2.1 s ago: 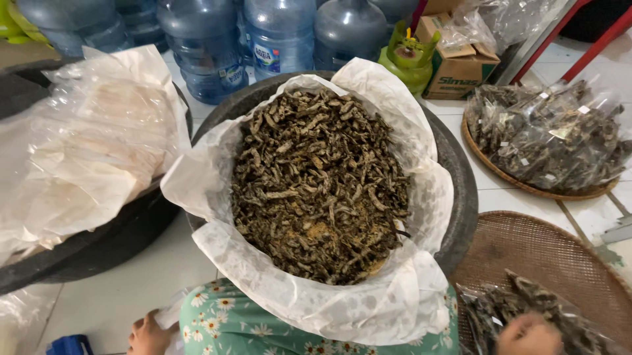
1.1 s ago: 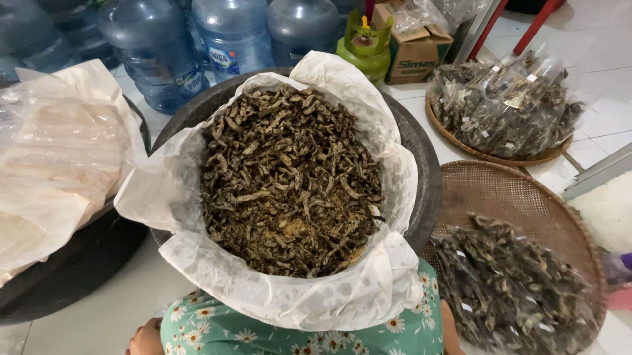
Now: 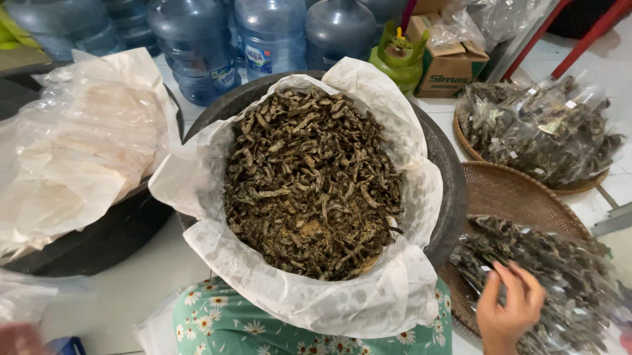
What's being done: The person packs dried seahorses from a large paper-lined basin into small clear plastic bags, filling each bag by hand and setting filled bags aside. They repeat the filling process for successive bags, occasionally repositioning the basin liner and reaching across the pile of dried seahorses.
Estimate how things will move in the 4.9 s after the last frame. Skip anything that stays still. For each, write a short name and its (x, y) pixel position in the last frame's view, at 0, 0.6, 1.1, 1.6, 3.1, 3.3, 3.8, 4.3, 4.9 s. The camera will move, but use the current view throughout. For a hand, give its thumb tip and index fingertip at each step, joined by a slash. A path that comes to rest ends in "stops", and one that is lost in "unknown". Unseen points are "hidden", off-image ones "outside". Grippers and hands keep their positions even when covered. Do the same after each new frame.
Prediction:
small clear plastic bag: (35, 294) (271, 103) (305, 130) (308, 141) (308, 134) (302, 143) (305, 139) (378, 160) (271, 157)
left hand: (2, 303)/outside (279, 125)/(276, 121) (306, 141)/(297, 130) (328, 166)/(321, 140) (308, 125)/(297, 133) (303, 135)/(293, 145) (314, 152)/(298, 126) (376, 202)/(367, 164) (231, 137)/(229, 148)
right hand: (494, 275)/(497, 268) (306, 154)/(294, 134) (324, 159)/(314, 139) (334, 159)/(329, 133) (323, 160)/(316, 147) (321, 166)/(309, 146) (323, 159)/(321, 140) (371, 134)/(383, 114) (337, 143)/(339, 133)

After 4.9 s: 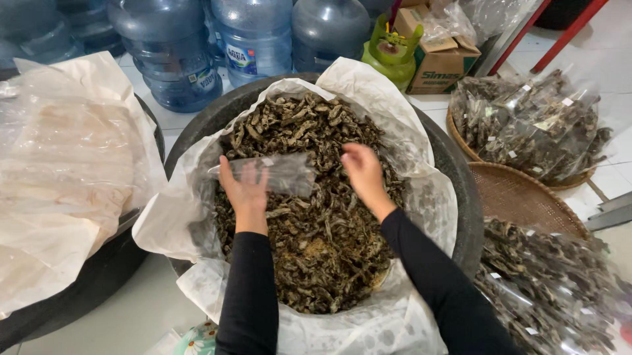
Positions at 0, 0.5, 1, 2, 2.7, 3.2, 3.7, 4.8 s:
small clear plastic bag: (269, 175) (298, 173) (299, 167) (298, 167) (294, 170) (307, 175) (302, 163) (295, 157)
handful of dried seahorses: hidden hidden (373, 192) (327, 130) (322, 140) (321, 165) (309, 137) (293, 141)
left hand: (224, 158)/(219, 166) (250, 165)/(262, 175) (251, 169)/(269, 178) (247, 183)/(270, 189) (240, 190)/(269, 186) (253, 186)/(283, 181) (250, 190)/(281, 173) (254, 184)/(287, 162)
right hand: (343, 157)/(345, 145) (345, 176)/(382, 154) (361, 191)/(376, 167) (357, 132)/(345, 118) (353, 144)/(338, 131) (334, 151)/(314, 130) (316, 136)/(313, 114) (304, 135)/(286, 116)

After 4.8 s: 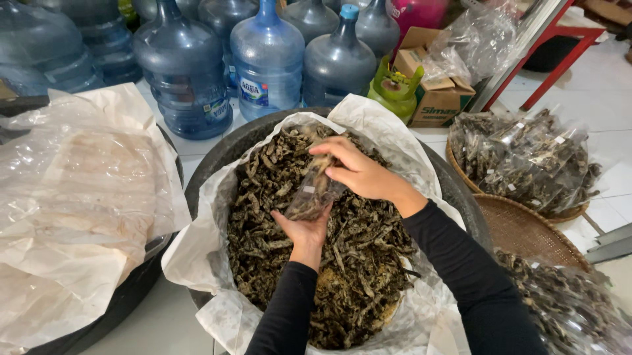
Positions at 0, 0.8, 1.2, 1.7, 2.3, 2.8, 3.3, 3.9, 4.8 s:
small clear plastic bag: (314, 190) (315, 196) (314, 197) (312, 200) (295, 197) (292, 194) (332, 195) (293, 199) (332, 208)
long pale dried seahorse: hidden (356, 198) (366, 193) (346, 215) (351, 201) (354, 211) (352, 203) hidden hidden
left hand: (270, 215)/(301, 193) (269, 213)/(295, 195) (264, 212)/(293, 194) (264, 214)/(292, 197) (253, 200)/(271, 185) (252, 213)/(270, 190) (317, 192)/(323, 188) (264, 204)/(274, 196) (309, 197)/(320, 192)
right hand: (328, 172)/(312, 154) (367, 213)/(368, 211) (372, 213)/(377, 205) (365, 231)/(370, 231) (368, 215)/(376, 207) (365, 232)/(372, 230) (361, 213)/(365, 210) (353, 261)/(356, 249) (363, 213)/(360, 209)

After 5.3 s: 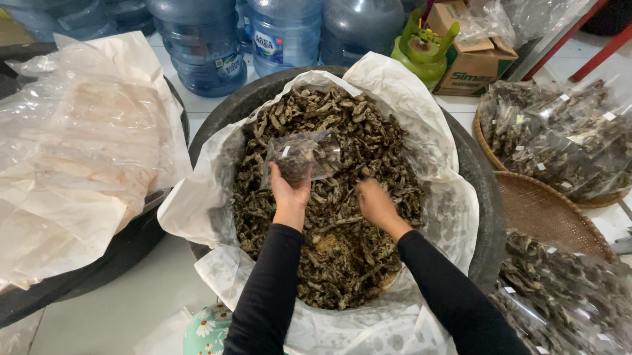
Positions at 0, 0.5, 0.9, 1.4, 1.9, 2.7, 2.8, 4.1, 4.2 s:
small clear plastic bag: (302, 158) (305, 158) (320, 161) (323, 165) (330, 163) (319, 161) (321, 160) (571, 238) (537, 267)
small bunch of dried seahorses: hidden (351, 199) (383, 162) (365, 168) (348, 165) (354, 160) (347, 162) hidden hidden
left hand: (271, 164)/(285, 158) (272, 163)/(287, 156) (291, 153)/(303, 152) (293, 156)/(308, 153) (307, 157)/(321, 158) (288, 162)/(303, 152) (289, 159)/(306, 151) (303, 226)/(288, 196) unknown
right hand: (359, 197)/(359, 191) (345, 211)/(347, 200) (381, 176)/(386, 155) (366, 184)/(372, 165) (357, 182)/(351, 161) (374, 167)/(380, 157) (368, 171)/(375, 163) (563, 275)/(593, 246) (526, 285)/(541, 258)

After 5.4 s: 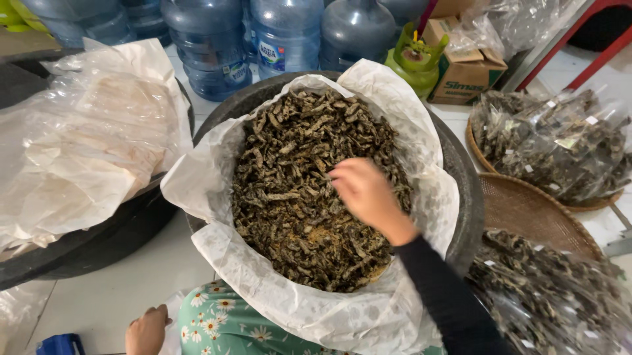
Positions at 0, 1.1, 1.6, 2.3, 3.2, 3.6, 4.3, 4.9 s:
small clear plastic bag: (172, 320) (306, 116) (303, 130) (312, 128) (349, 181) (275, 152) (290, 159) (297, 163)
handful of dried seahorses: hidden hidden hidden hidden hidden hidden (319, 119) (356, 121)
left hand: (170, 307)/(169, 306) (275, 133)/(283, 142) (301, 149)/(298, 160) (329, 165)/(316, 146) (330, 156)/(320, 141) (234, 156)/(245, 161) (248, 166)/(270, 170) (257, 167)/(276, 174)
right hand: (337, 185)/(336, 179) (342, 183)/(342, 180) (322, 188)/(314, 169) (335, 183)/(341, 151) (337, 169)/(347, 138) (333, 122)/(317, 103) (320, 133)/(307, 114) (357, 132)/(364, 111)

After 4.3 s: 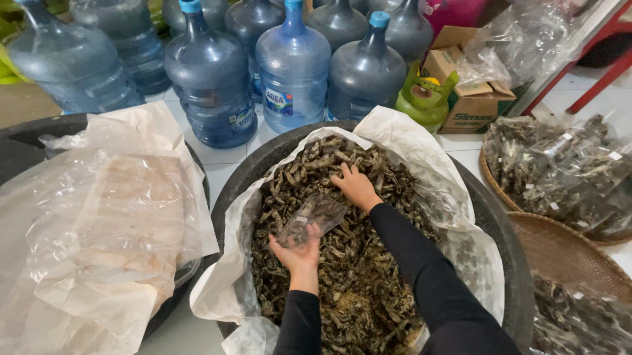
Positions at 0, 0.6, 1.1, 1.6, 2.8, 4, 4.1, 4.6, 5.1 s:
small clear plastic bag: (312, 219) (320, 222) (336, 223) (339, 223) (330, 226) (331, 231) (325, 229) (331, 224) (332, 225)
handful of dried seahorses: (341, 176) (390, 189) (380, 180) (383, 184) (353, 221) (337, 234) (331, 233) (337, 227) (338, 228)
left hand: (270, 233)/(290, 230) (279, 234)/(297, 234) (292, 235)/(315, 232) (297, 231)/(323, 232) (294, 235)/(316, 220) (292, 222)/(311, 212) (285, 220)/(306, 209) (303, 216)/(316, 211) (300, 221)/(316, 211)
right hand: (342, 190)/(328, 172) (393, 203)/(397, 177) (382, 204)/(402, 185) (382, 210)/(399, 189) (368, 219)/(366, 209) (360, 246)/(354, 230) (350, 257)/(344, 237) (360, 261)/(353, 251) (362, 256)/(361, 234)

